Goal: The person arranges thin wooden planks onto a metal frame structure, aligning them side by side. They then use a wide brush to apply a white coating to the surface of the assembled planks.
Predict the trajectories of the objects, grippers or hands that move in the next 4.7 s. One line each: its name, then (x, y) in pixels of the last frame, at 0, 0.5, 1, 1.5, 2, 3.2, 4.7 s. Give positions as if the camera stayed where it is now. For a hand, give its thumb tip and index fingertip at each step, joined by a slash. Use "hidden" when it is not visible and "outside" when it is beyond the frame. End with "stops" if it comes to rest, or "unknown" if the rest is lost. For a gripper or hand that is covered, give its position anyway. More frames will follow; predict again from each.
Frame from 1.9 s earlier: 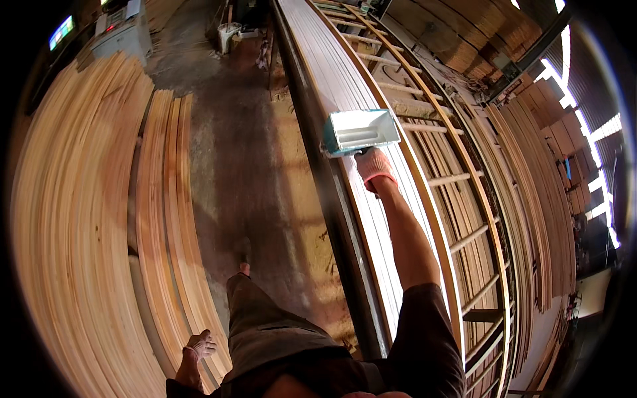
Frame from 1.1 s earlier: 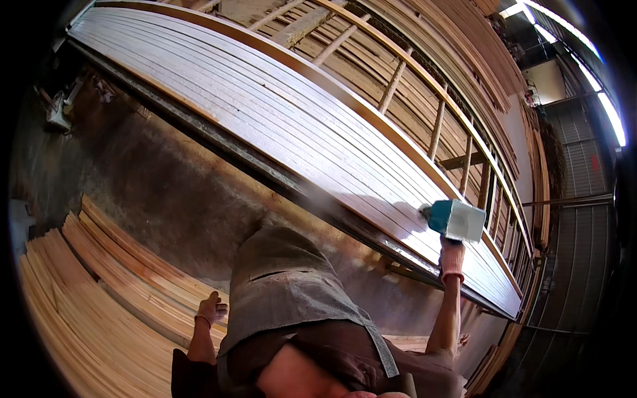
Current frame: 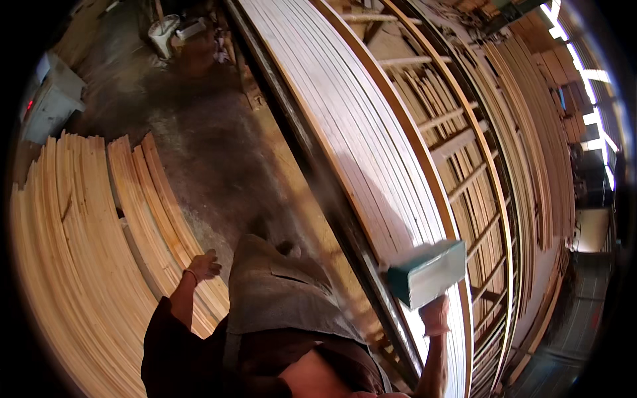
teal box-shaped coating applicator brush: (428, 273) (362, 129) (287, 0) (328, 33) outside outside hidden
left hand: (214, 250)/(216, 260) (204, 211)/(207, 223) (180, 140)/(186, 152) (170, 138)/(174, 150) (154, 110)/(158, 123) (149, 86)/(151, 102) (183, 59)/(184, 66)
right hand: (421, 296)/(420, 291) (370, 159)/(371, 158) (279, 16)/(289, 20) (316, 45)/(327, 49) (287, 2)/(293, 2) outside outside

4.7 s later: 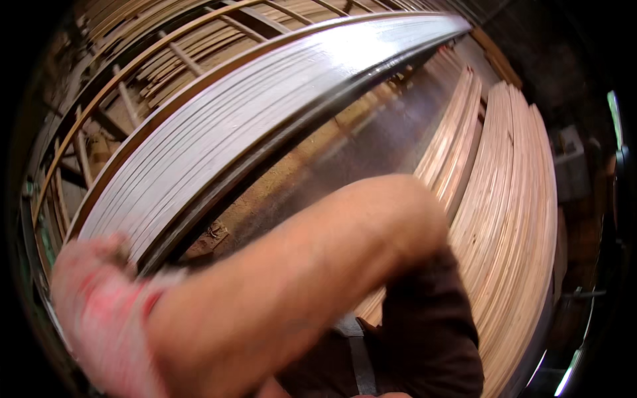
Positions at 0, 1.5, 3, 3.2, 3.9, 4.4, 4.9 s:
bunch of long thin wooden planks with white-coated edges: (284, 48) (284, 48) (414, 20) (414, 22) (408, 30) (406, 6) (391, 6)
left hand: (215, 325)/(220, 323) (499, 53)/(498, 47) (400, 13)/(398, 18) (405, 14)/(399, 17) (418, 18)/(401, 8) (399, 7)/(388, 1) (360, 3)/(359, 8)
right hand: (168, 335)/(146, 308) (452, 94)/(452, 98) (425, 7)/(423, 8) (424, 14)/(422, 14) (423, 24)/(422, 24) (423, 8)/(420, 9) (421, 16)/(422, 18)

